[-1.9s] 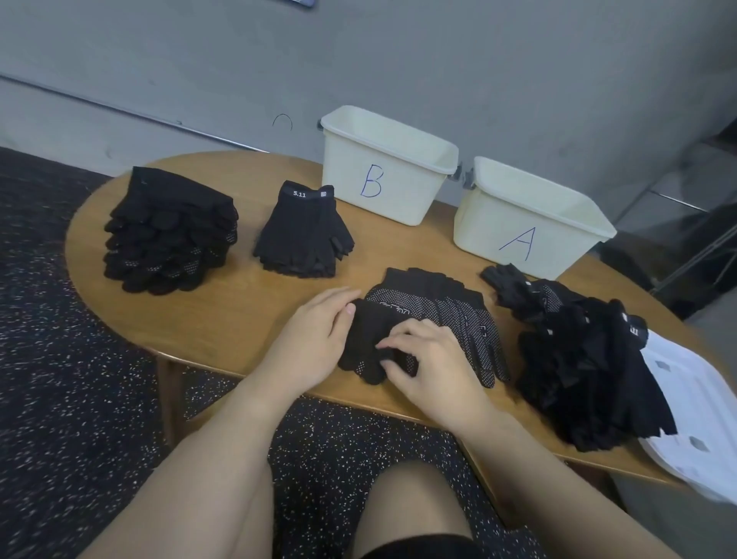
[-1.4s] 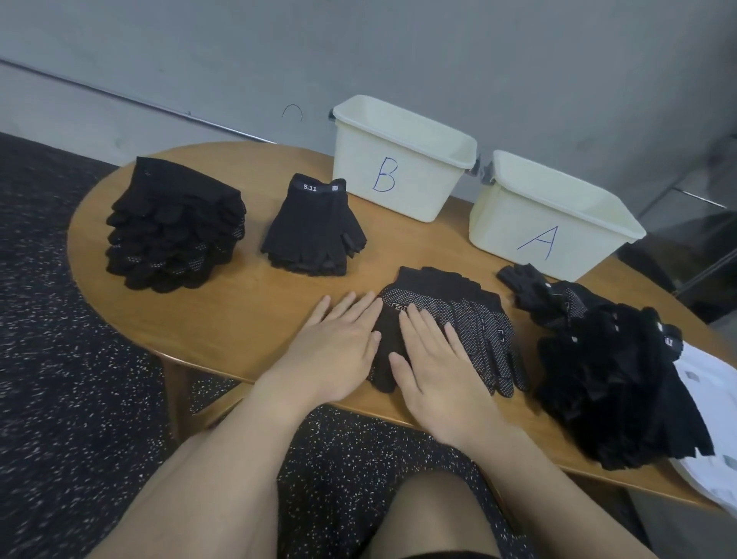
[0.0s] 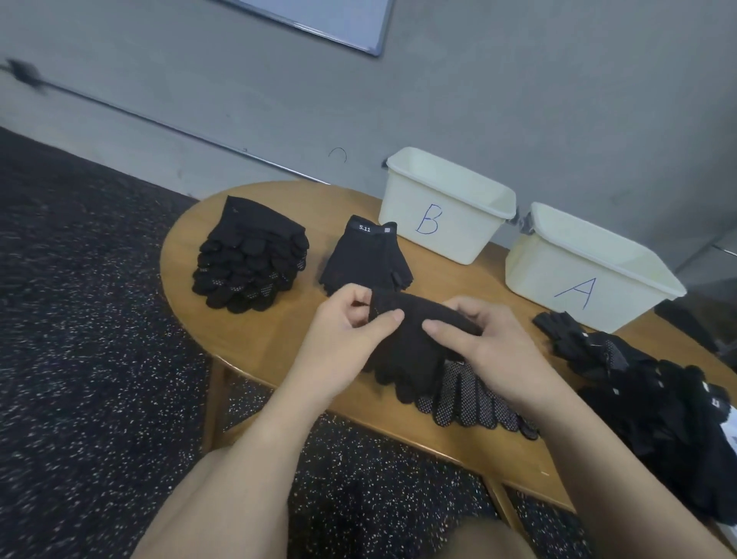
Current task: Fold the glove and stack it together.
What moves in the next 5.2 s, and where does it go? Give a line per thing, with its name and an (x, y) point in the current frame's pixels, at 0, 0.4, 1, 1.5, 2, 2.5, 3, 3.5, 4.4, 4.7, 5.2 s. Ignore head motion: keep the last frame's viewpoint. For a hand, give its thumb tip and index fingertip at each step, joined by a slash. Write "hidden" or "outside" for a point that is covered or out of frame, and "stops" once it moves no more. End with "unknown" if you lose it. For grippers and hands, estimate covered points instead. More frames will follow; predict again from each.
pair of black dotted gloves: (411, 342) (312, 245) (276, 231) (272, 232) (274, 236) (259, 227) stops
black dotted glove: (610, 352) (610, 352) (610, 352) (610, 352) (610, 352) (610, 352) (610, 352) (613, 352) (643, 288) (618, 274) (493, 328)
left hand: (400, 313)/(390, 307) (285, 231)/(288, 243) (247, 203)/(247, 220) (243, 203)/(221, 200) (261, 216)/(260, 199) (346, 222)/(342, 201) (546, 312)/(533, 287) (574, 347)/(580, 321) (593, 302)/(607, 263) (621, 313)/(662, 242) (529, 257)/(477, 284)
right hand: (426, 321)/(425, 327) (317, 220)/(314, 224) (275, 201)/(276, 204) (289, 203)/(298, 207) (281, 224)/(281, 217) (379, 237)/(385, 254) (612, 312)/(612, 321) (629, 351)/(633, 349) (666, 265)/(660, 275) (634, 251)/(637, 260) (559, 284)/(520, 284)

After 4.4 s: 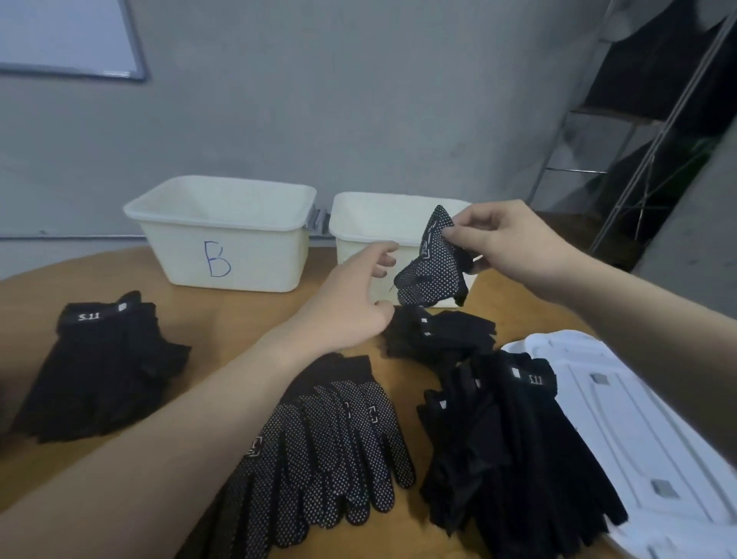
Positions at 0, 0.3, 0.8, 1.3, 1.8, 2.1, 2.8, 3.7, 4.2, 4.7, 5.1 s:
black dotted glove: (435, 265) (354, 284) outside outside outside outside (232, 455) (262, 463) (269, 456) stops
black fingerless 5.11 glove: (443, 331) (443, 331) (443, 331) (443, 331) (443, 331) (443, 331) (443, 331) (443, 331) (428, 333) (434, 274) (272, 340)
left hand: (391, 302)/(398, 247) (366, 339)/(372, 229) (42, 383)/(28, 443) outside (30, 423)/(82, 414) (118, 443)/(171, 430) (230, 388)/(179, 412) (285, 431)/(282, 370) (295, 414)/(289, 357) (307, 402)/(297, 350) (227, 381)/(252, 338)
right hand: (445, 232)/(446, 244) (373, 241)/(375, 254) outside/(83, 422) (113, 420)/(104, 448) outside/(23, 454) (155, 458)/(194, 475) (263, 392)/(271, 406) (301, 399)/(302, 397) (454, 357)/(446, 320) (454, 252)/(456, 262) (311, 306)/(324, 323)

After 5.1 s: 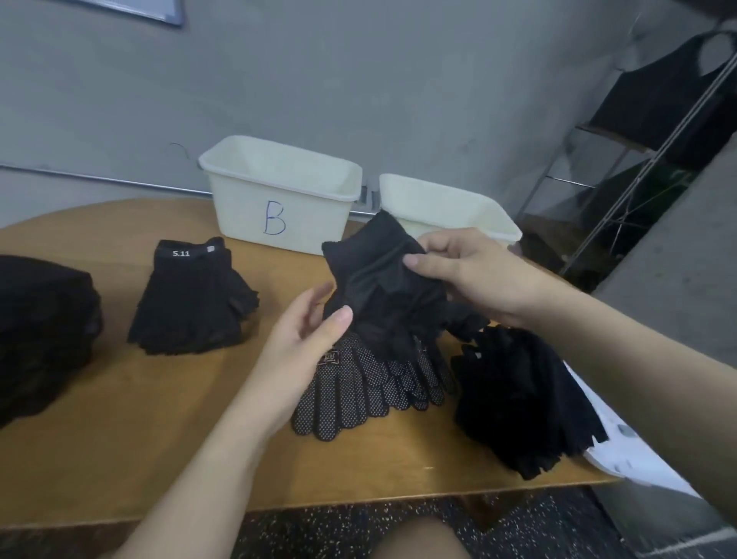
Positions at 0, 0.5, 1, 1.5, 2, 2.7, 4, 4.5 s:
black fingerless 5.11 glove: (383, 285) (314, 398) (310, 399) (311, 398) (268, 427) stops
black fingerless 5.11 glove: (463, 322) (463, 322) (463, 322) (441, 309) (333, 261) (212, 316) (314, 396) (315, 400)
left hand: (351, 311)/(342, 286) (300, 362)/(281, 381) (292, 343)/(274, 342) (295, 349)/(278, 344) (297, 350)/(286, 312) (237, 314)/(244, 316) (279, 367)/(267, 380) (287, 366)/(276, 367)
right hand: (408, 264)/(408, 279) (343, 368)/(354, 384) (395, 304)/(400, 310) (440, 302)/(450, 301) (362, 233)/(349, 236) (253, 359)/(253, 321) (334, 349)/(341, 354) (330, 365)/(346, 366)

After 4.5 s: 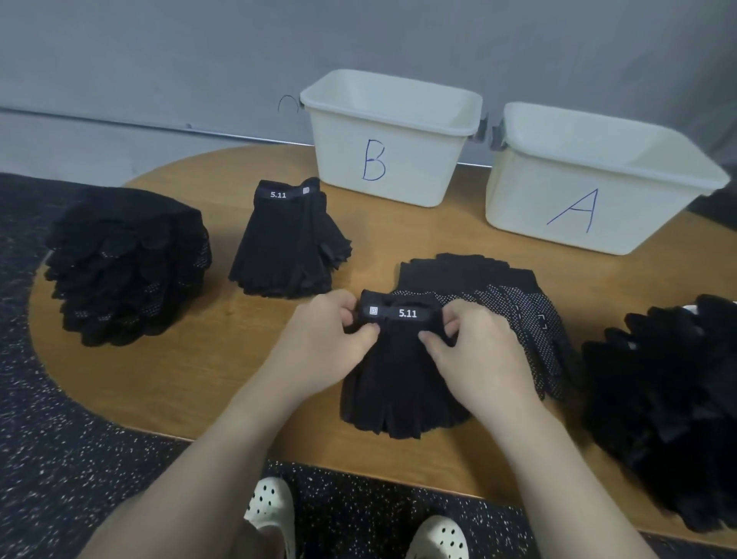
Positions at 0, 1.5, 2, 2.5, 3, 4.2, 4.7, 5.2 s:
black dotted glove: hidden (361, 328) (361, 328) (361, 328) (361, 328) (423, 348) (412, 358) (360, 381)
black fingerless 5.11 glove: (349, 398) (256, 259) (269, 209) (270, 205) (251, 216) (293, 219) stops
bunch of black dotted gloves: (412, 315) (412, 315) hidden hidden hidden (469, 330) (474, 340) (435, 365)
left hand: (375, 323)/(363, 323) (274, 243)/(277, 225) (246, 241)/(248, 259) (234, 250)/(244, 259) (224, 237)/(232, 248) (439, 280)/(448, 263) (447, 301)/(447, 254) (399, 327)/(404, 278)
right hand: (423, 329)/(442, 334) (305, 218)/(306, 204) (292, 171)/(306, 170) (303, 169)/(307, 158) (266, 195)/(264, 167) (502, 347)/(509, 325) (488, 356)/(498, 334) (508, 348)/(496, 335)

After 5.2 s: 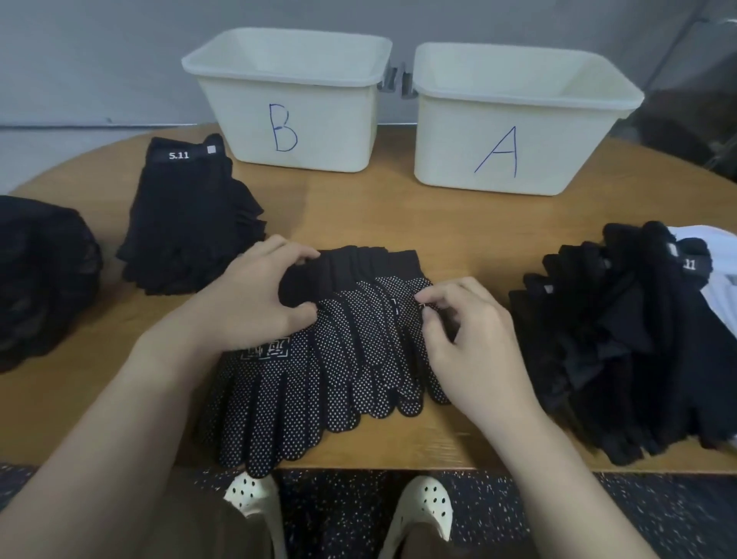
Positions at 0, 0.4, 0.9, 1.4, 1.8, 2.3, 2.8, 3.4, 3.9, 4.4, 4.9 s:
black dotted glove: (271, 369) (261, 375) (262, 375) (266, 389) (222, 407) (191, 408) (182, 399) (152, 410) (86, 483) stops
black dotted glove: hidden hidden hidden hidden (379, 327) (376, 318) (379, 312) (291, 331) (186, 389) (211, 389) (204, 393)
bunch of black dotted gloves: (340, 340) (329, 350) (333, 345) (334, 356) (274, 360) (234, 368) (222, 351) stops
left hand: (317, 305)/(321, 251) (318, 313)/(319, 277) (317, 309)/(319, 263) (298, 308)/(300, 296) (220, 324)/(228, 323) (165, 333)/(131, 315) (166, 335)/(133, 359) (115, 299)/(105, 324) (132, 329)/(111, 366) (135, 338)/(110, 337) (136, 346)/(127, 342)
right hand: (429, 309)/(417, 297) (369, 299)/(366, 292) (360, 275)/(353, 268) (336, 286)/(354, 243) (359, 278)/(378, 237) (358, 262)/(383, 250) (371, 246)/(371, 249) (267, 233)/(273, 239) (187, 292)/(192, 284) (189, 326)/(208, 319) (182, 319)/(185, 312)

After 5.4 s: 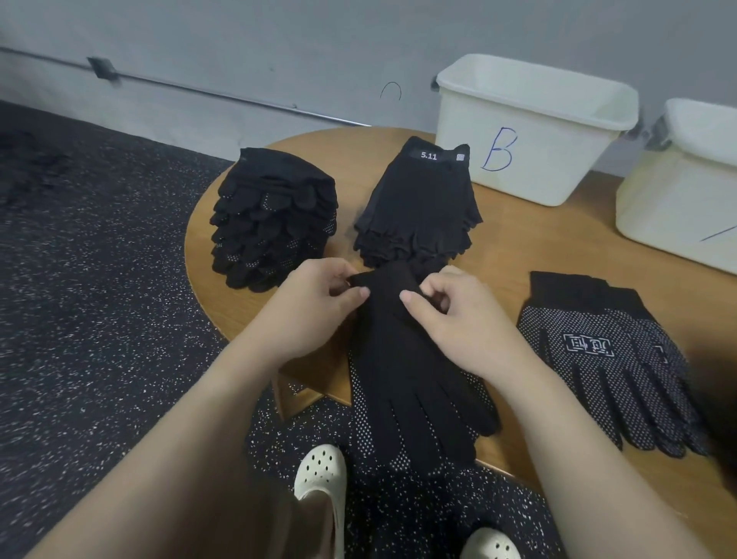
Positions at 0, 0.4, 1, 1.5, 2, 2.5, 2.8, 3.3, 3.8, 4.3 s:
black dotted glove: (409, 367) (408, 360) (399, 346) (396, 347) (398, 346) (401, 343) (399, 343) (398, 349) stops
left hand: (366, 286)/(363, 296) (366, 288)/(363, 282) (367, 289)/(357, 294) (369, 288)/(356, 292) (371, 285)/(365, 278) (367, 280)/(359, 288) stops
right hand: (402, 293)/(435, 319) (418, 307)/(443, 334) (357, 467)/(373, 421) (376, 438)/(381, 430) (376, 467)/(380, 418) (414, 453)/(413, 433) (397, 453)/(395, 437) (429, 460)/(426, 433) (410, 482)/(415, 435) (418, 471)/(415, 445)

